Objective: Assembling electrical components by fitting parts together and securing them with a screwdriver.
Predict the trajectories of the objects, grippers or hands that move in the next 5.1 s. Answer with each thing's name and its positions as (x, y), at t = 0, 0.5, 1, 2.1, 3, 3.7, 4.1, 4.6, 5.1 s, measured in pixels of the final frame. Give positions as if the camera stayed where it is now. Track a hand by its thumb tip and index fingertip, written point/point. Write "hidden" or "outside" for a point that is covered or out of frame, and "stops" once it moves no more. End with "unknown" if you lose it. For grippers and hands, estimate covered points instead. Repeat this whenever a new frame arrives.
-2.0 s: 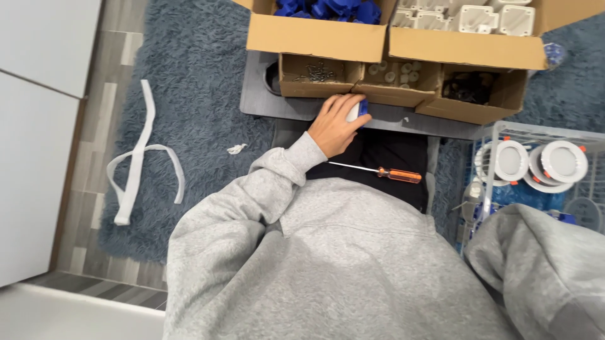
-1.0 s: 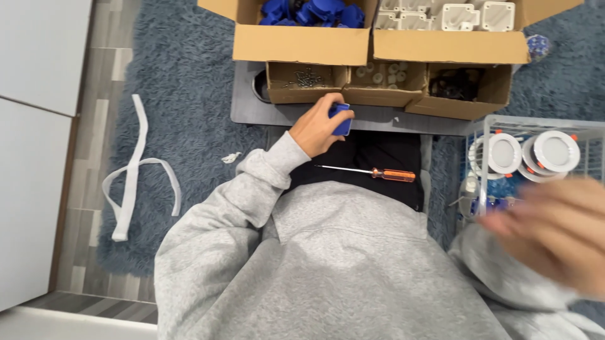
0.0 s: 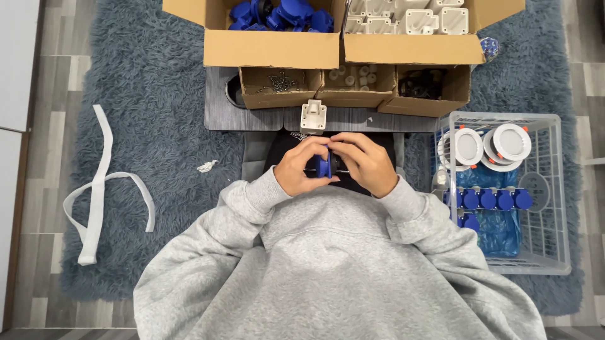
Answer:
blue and black round socket with lid: (324, 165) (311, 155) (316, 161) (281, 137) (295, 146) (288, 161) (283, 159) (284, 156) (281, 151)
orange-handled screwdriver: (344, 171) (344, 171) (344, 171) (365, 180) (358, 172) (348, 182) (339, 185) (339, 183) (343, 181)
left hand: (336, 177)/(325, 159) (327, 165)/(309, 148) (326, 176)/(313, 152) (263, 129)/(278, 120) (282, 140)/(298, 137) (297, 151)/(295, 153) (293, 144)/(294, 154) (293, 140)/(294, 153) (295, 137)/(292, 148)
right hand: (339, 146)/(330, 144) (390, 116)/(383, 119) (467, 66)/(466, 56) (374, 192)/(369, 177) (371, 182)/(368, 171) (358, 190)/(355, 181) (352, 195)/(346, 186) (349, 194)/(344, 188) (350, 194)/(348, 182)

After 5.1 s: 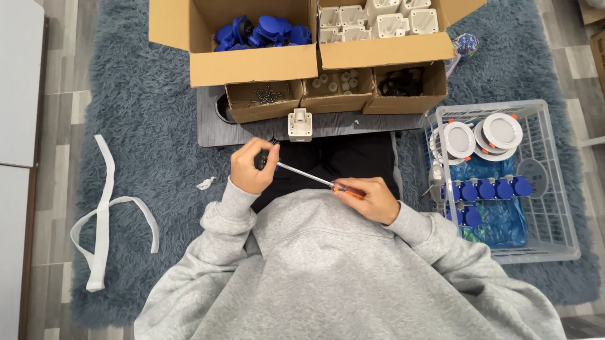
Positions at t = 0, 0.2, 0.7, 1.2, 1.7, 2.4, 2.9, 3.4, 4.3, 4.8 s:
left hand: (276, 145)/(275, 156) (277, 143)/(275, 154) (277, 141)/(276, 154) (273, 142)/(274, 157) (274, 142)/(273, 155) (266, 137)/(269, 150) (266, 133)/(267, 145) (265, 130)/(267, 142) (275, 131)/(273, 142) (275, 133)/(276, 146)

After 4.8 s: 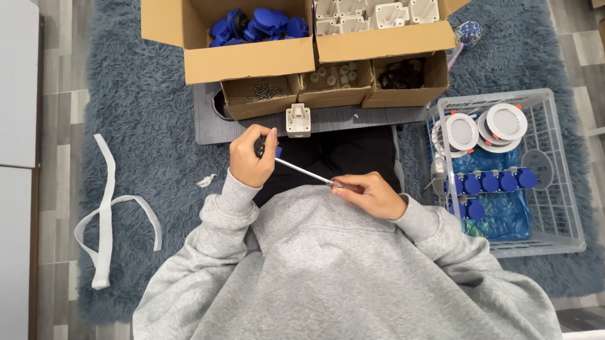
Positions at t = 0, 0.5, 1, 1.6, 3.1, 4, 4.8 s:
blue and black round socket with lid: (265, 147) (262, 146) (260, 147) (255, 137) (322, 164) (320, 166) (319, 170)
orange-handled screwdriver: (326, 180) (323, 180) (322, 178) (331, 170) (339, 173) stops
left hand: (274, 130)/(275, 142) (270, 128)/(272, 143) (267, 128)/(269, 142) (277, 142)/(261, 120) (309, 148)/(327, 147) (309, 145)/(327, 154) (307, 144)/(328, 154)
right hand: (338, 192)/(329, 184) (335, 190)/(327, 184) (334, 187)/(325, 182) (343, 178)/(339, 165) (314, 174)/(316, 150) (310, 183)/(317, 153) (313, 186)/(317, 159)

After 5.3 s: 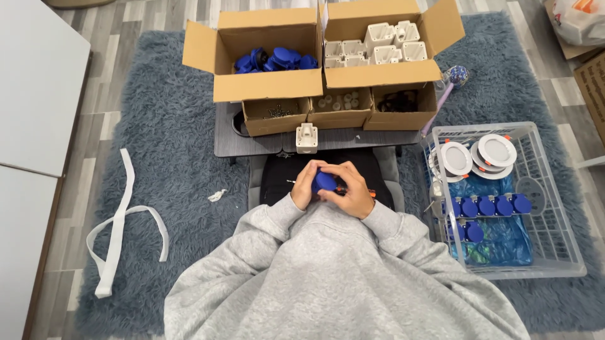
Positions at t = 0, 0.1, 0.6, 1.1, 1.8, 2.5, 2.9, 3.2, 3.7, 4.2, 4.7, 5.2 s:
blue and black round socket with lid: (324, 181) (322, 183) (324, 185) (324, 182) (325, 182) (327, 184) (327, 184) (326, 183) (325, 182) (325, 183) (324, 169) hidden
left hand: (314, 164)/(331, 167) (311, 164)/(329, 167) (316, 167)/(334, 168) (319, 168)/(334, 165) (319, 168)/(333, 168) (319, 168)/(335, 168) (319, 168)/(336, 167) (318, 168)/(335, 167) (318, 168)/(335, 168) (318, 168)/(334, 168) (334, 177)/(327, 154) (272, 77)/(268, 66)
right hand: (321, 191)/(323, 171) (329, 183)/(326, 171) (316, 198)/(323, 172) (316, 194)/(324, 169) (315, 194)/(324, 170) (317, 194)/(324, 172) (319, 194)/(327, 171) (316, 193)/(325, 171) (315, 194)/(325, 171) (315, 194)/(325, 171) (324, 183)/(338, 154) (325, 188)/(335, 160)

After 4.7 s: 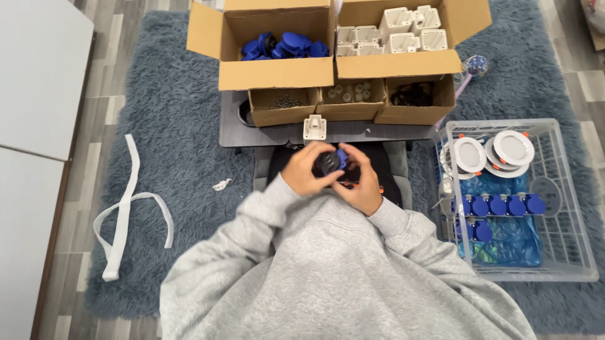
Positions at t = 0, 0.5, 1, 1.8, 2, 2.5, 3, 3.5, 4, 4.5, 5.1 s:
white square plastic socket housing: (315, 128) (315, 128) (315, 128) (315, 132) (316, 133) (315, 135) (317, 137) (318, 139) (326, 141) (324, 145) (324, 147)
left hand: (340, 171)/(334, 148) (279, 63)/(275, 51) (313, 156)/(302, 133) (326, 147)/(307, 129) (327, 147)/(308, 126) (326, 151)/(306, 122) (324, 152)/(309, 123) (329, 154)/(311, 127) (328, 158)/(319, 128) (329, 157)/(322, 139) (337, 161)/(322, 138)
right hand: (329, 177)/(346, 148) (330, 182)/(341, 153) (350, 155)/(352, 141) (351, 148)/(353, 132) (351, 148)/(353, 132) (355, 142)/(364, 125) (363, 143)/(362, 140) (330, 145)/(325, 139) (334, 140)/(330, 133) (326, 141)/(323, 137) (325, 141)/(321, 139)

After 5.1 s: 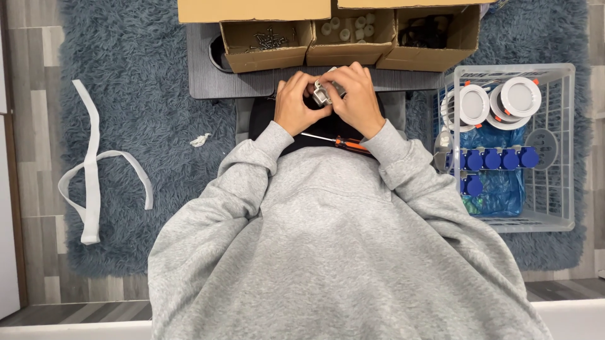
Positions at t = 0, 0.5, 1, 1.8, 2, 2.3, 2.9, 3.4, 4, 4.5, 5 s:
right hand: (325, 85)/(321, 82) (324, 85)/(319, 82) (324, 83)/(319, 80) (324, 85)/(318, 84) (324, 84)/(319, 82) (325, 81)/(319, 80) (325, 82)/(320, 80) (325, 85)/(320, 84) (324, 84)/(320, 82) (325, 86)/(322, 85) (338, 86)/(333, 82)

